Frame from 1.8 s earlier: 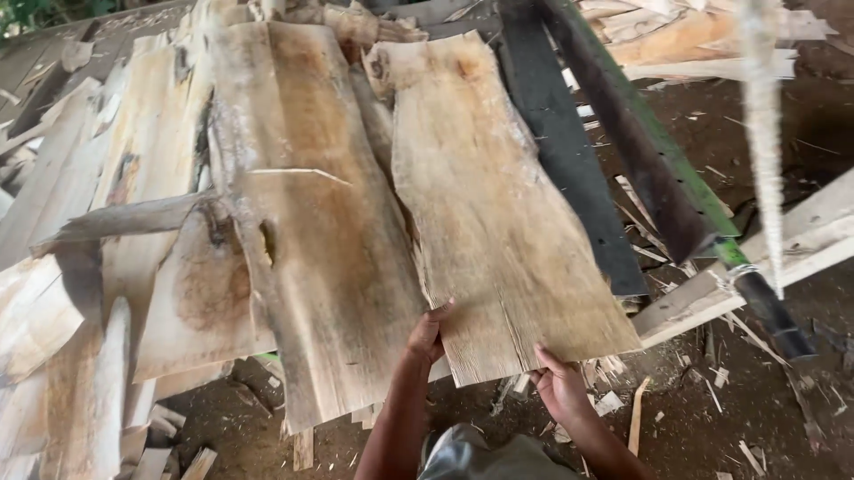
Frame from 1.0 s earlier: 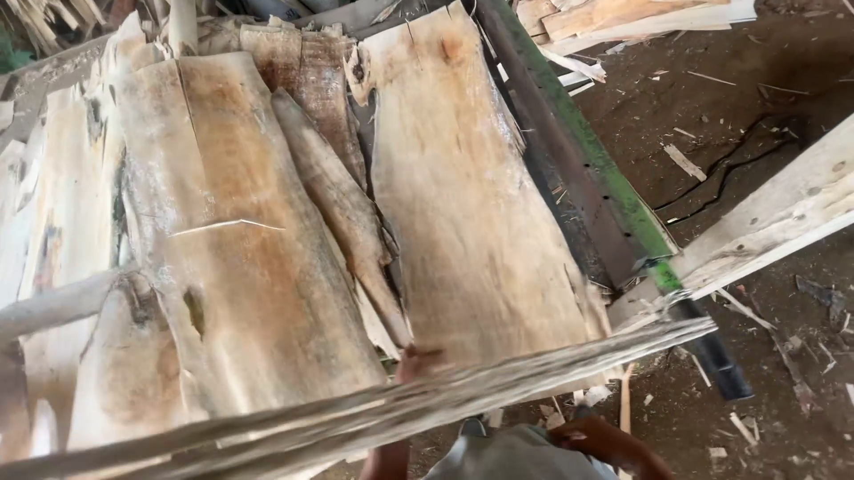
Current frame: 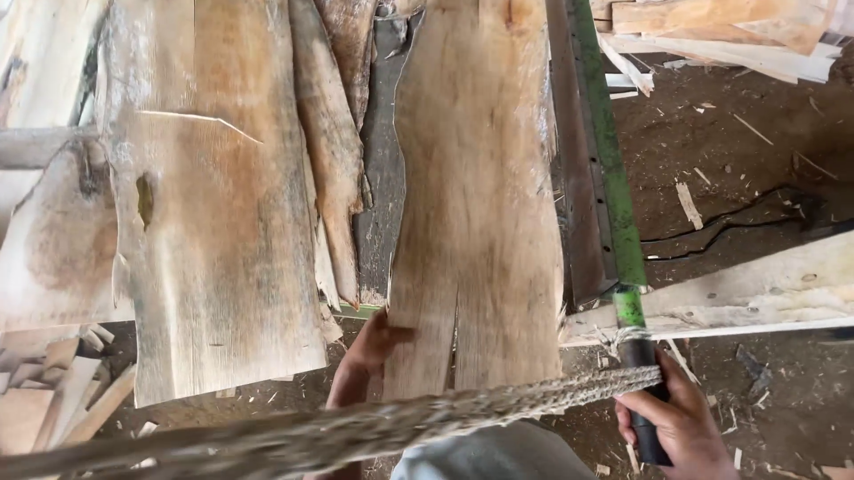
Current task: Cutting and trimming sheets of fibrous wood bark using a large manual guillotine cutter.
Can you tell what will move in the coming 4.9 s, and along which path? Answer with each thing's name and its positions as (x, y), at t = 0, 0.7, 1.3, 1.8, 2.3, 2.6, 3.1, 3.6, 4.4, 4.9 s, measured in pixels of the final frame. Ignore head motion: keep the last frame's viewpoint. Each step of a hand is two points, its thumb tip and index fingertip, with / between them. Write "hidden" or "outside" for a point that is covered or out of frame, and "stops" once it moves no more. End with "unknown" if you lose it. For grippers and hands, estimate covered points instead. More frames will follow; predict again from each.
pale bark sheet with wavy edge and knot: (478, 180) (474, 172) (489, 148) (470, 154) (455, 163) (460, 171) (447, 185) (458, 176) (456, 153) (458, 155)
green guillotine blade lever with black handle: (610, 160) (575, 170) (592, 162) (565, 177) (594, 193) (605, 195) stops
left hand: (410, 338)/(411, 308) (415, 329)/(419, 316) (435, 282)/(435, 270) (419, 285)/(425, 279) (395, 282)/(373, 266) (526, 304)/(510, 269) (506, 331)/(498, 296) (499, 345)/(492, 294) (501, 346)/(495, 300) (418, 300)/(373, 287)
right hand: (623, 393)/(623, 355) (580, 387)/(602, 364) (595, 383)/(613, 367) (559, 388)/(576, 374) (579, 379)/(596, 371) (603, 391)/(606, 367) (516, 335)/(521, 306) (523, 301)/(518, 268) (535, 382)/(538, 379) (544, 369)/(535, 355)

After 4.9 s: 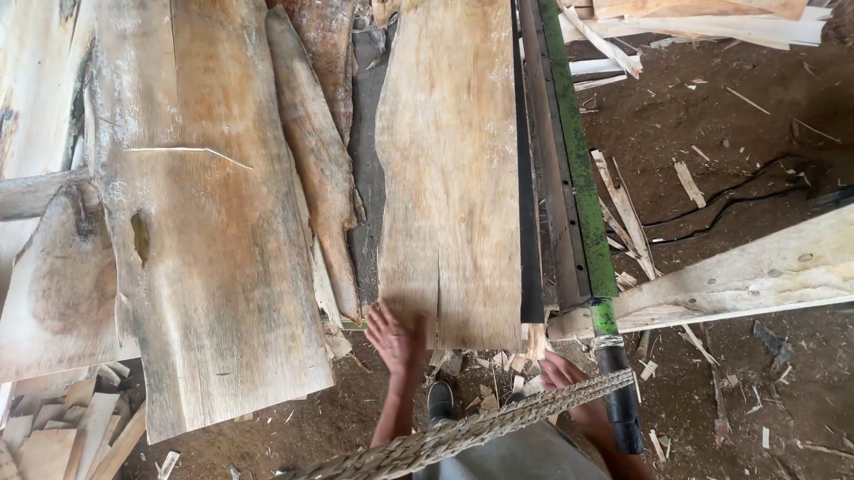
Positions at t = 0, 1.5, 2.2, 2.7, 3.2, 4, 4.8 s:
pale bark sheet with wavy edge and knot: (450, 157) (472, 197) (476, 197) (457, 198) (473, 193) (481, 183) (469, 160)
green guillotine blade lever with black handle: (576, 160) (583, 160) (578, 170) (598, 166) (583, 178) (567, 170) (571, 185)
left hand: (422, 308)/(375, 299) (425, 355)/(430, 331) (403, 356)/(425, 333) (420, 353)/(416, 330) (445, 358)/(439, 332) (445, 338)/(440, 313) (435, 304)/(426, 279)
right hand: (555, 369)/(546, 353) (611, 411)/(620, 402) (585, 416)/(598, 386) (570, 428)/(590, 382) (574, 431)/(596, 393) (569, 400)/(601, 365) (555, 418)/(585, 374)

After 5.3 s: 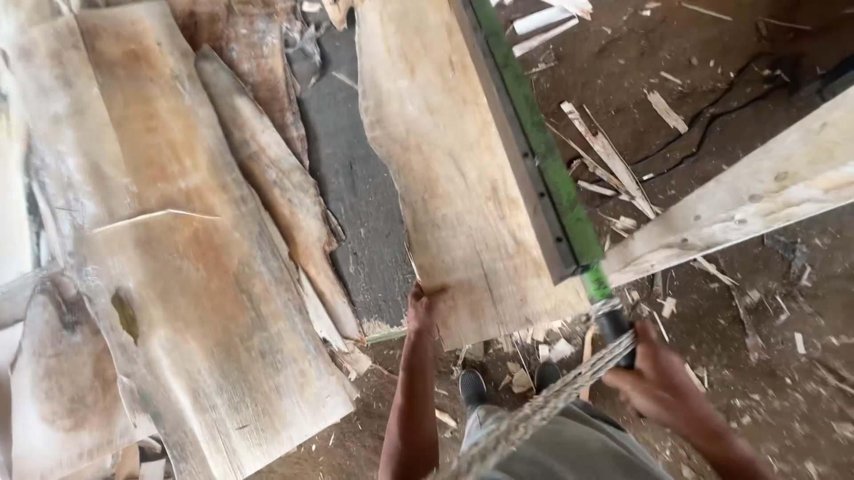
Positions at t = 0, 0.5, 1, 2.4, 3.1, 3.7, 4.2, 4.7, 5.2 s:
pale bark sheet with wavy edge and knot: (447, 153) (443, 153) (433, 160) (440, 192) (441, 177) (432, 149) (429, 147) (454, 145) (444, 128)
green guillotine blade lever with black handle: (540, 147) (535, 160) (528, 130) (521, 141) (525, 144) (523, 153) (505, 168) (537, 139) (527, 138)
left hand: (449, 288)/(436, 276) (425, 290)/(440, 282) (436, 301)/(419, 277) (442, 353)/(445, 331) (461, 314)/(440, 305) (444, 279)/(441, 270) (445, 277)/(444, 264) (464, 254)/(455, 246) (453, 265)/(454, 241)
right hand: (605, 371)/(621, 321) (583, 370)/(597, 331) (589, 361)/(595, 329) (555, 391)/(568, 336) (561, 386)/(586, 341) (578, 386)/(594, 340) (575, 380)/(587, 336) (607, 358)/(612, 325) (594, 357)/(603, 324)

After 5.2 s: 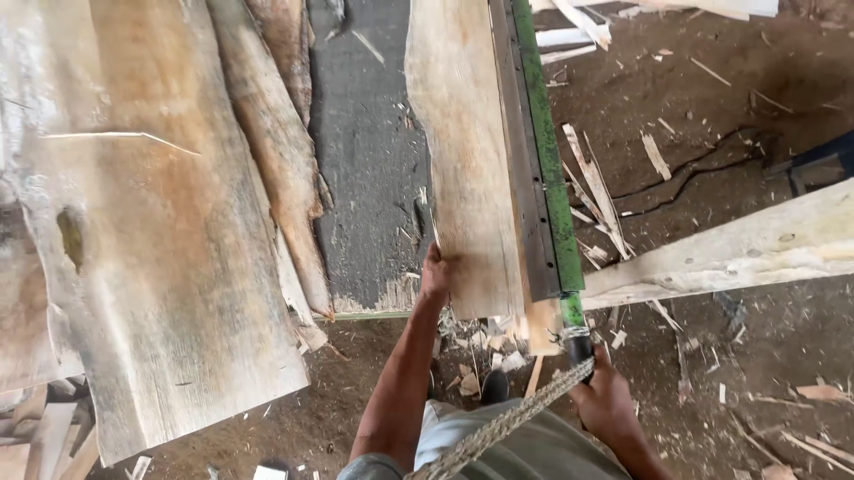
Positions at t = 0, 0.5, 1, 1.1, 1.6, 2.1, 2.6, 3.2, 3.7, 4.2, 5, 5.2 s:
pale bark sheet with wavy edge and knot: (467, 133) (458, 134) (452, 136) (451, 135) (466, 164) (440, 170) (444, 185) (464, 196) (454, 205) (422, 215) (490, 183) (491, 182)
green guillotine blade lever with black handle: (548, 160) (551, 156) (549, 154) (550, 159) (552, 161) (558, 158) (560, 157) (563, 152) (562, 148) (554, 152) stops
left hand: (448, 268)/(453, 245) (482, 275)/(446, 245) (500, 272)/(477, 240) (489, 263)/(475, 241) (437, 286)/(439, 278) (444, 276)/(434, 237) (445, 282)/(432, 247) (456, 311)/(451, 269) (434, 322)/(418, 290) (406, 333)/(392, 291) (475, 315)/(462, 283) (473, 295)/(457, 264)
right hand: (573, 380)/(585, 350) (568, 377)/(585, 352) (560, 371)/(579, 353) (559, 374)/(581, 351) (562, 382)/(567, 360) (565, 375)/(580, 355) (570, 379)/(583, 348) (583, 384)/(591, 351) (593, 375)/(601, 348) (579, 379)/(595, 343) (575, 375)/(584, 342) (577, 382)/(588, 342)

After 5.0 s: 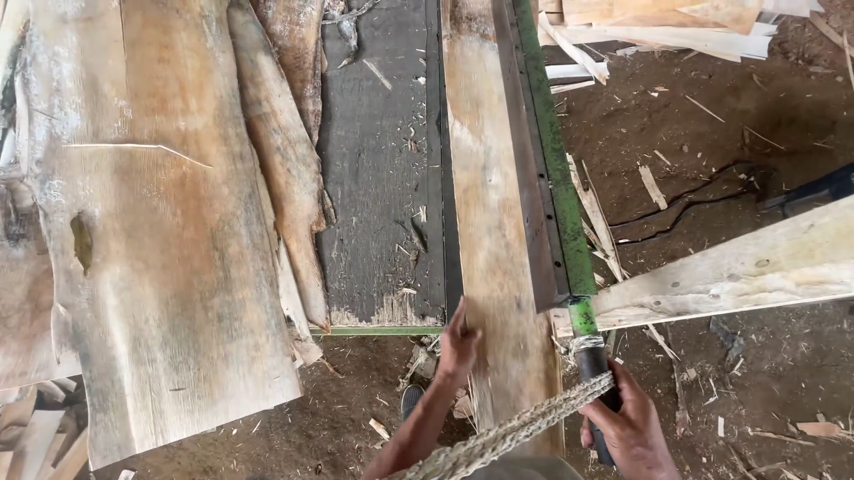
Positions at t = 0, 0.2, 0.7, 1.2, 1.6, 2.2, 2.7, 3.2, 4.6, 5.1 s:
pale bark sheet with wavy edge and knot: (491, 200) (492, 200) (493, 186) (494, 176) (480, 183) (479, 196) (479, 197) (482, 203) (508, 295) (501, 309)
green guillotine blade lever with black handle: (556, 167) (556, 166) (549, 169) (555, 164) (531, 173) (522, 190) (520, 196) (524, 199) (531, 176) (531, 176)
left hand: (476, 332)/(462, 300) (473, 312)/(458, 281) (482, 293)/(471, 263) (487, 274)/(473, 247) (482, 263)/(469, 239) (480, 264)/(466, 241) (475, 264)/(476, 229) (490, 268)/(472, 226) (468, 272)/(467, 271) (485, 317)/(483, 311)
right hand: (582, 394)/(589, 360) (584, 401)/(593, 360) (584, 398)/(589, 362) (580, 399)/(591, 360) (546, 381)/(556, 359) (539, 372)/(553, 356) (537, 376)/(555, 358) (547, 380)/(566, 352) (566, 372)/(548, 343) (541, 350)/(531, 342)

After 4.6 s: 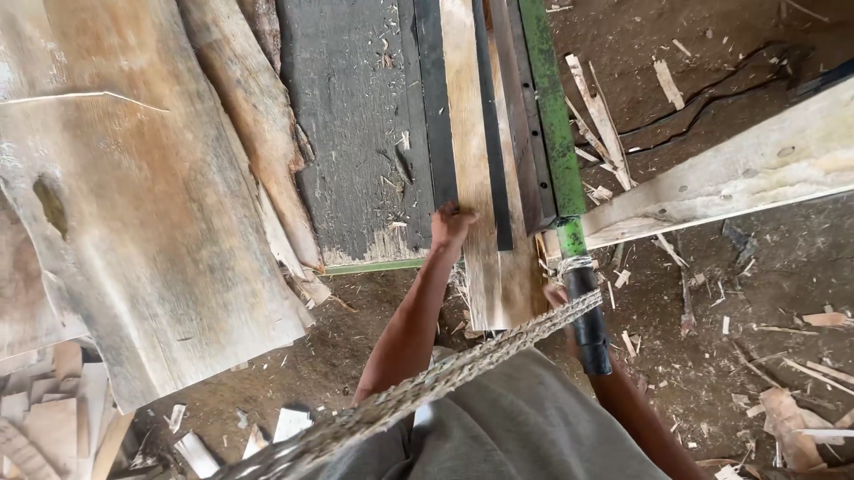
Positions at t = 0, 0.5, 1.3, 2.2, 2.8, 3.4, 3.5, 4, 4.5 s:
pale bark sheet with wavy edge and knot: (518, 233) (512, 249) (605, 146) (563, 51) (444, 102) (452, 133) (453, 136) (495, 148) (470, 150)
green guillotine blade lever with black handle: (554, 113) (554, 113) (554, 113) (554, 113) (554, 113) (536, 79) (544, 72) (536, 78) (549, 68)
long narrow straight bark strip: (467, 127) (464, 123) (410, 104) (384, 108) (322, 136) stops
left hand: (476, 212)/(475, 212) (494, 257)/(492, 251) (483, 214)/(482, 207) (371, 222)/(362, 218) (452, 196)/(433, 164) (452, 249)/(431, 206) (452, 263)/(432, 218) (488, 291)/(473, 263) (473, 306)/(456, 276)
right hand: (579, 308)/(561, 281) (554, 288)/(543, 281) (623, 298)/(658, 276) (594, 223)/(607, 195) (508, 245)/(520, 234) (562, 324)/(582, 289) (576, 327)/(591, 291) (563, 317)/(581, 279) (579, 325)/(595, 275)

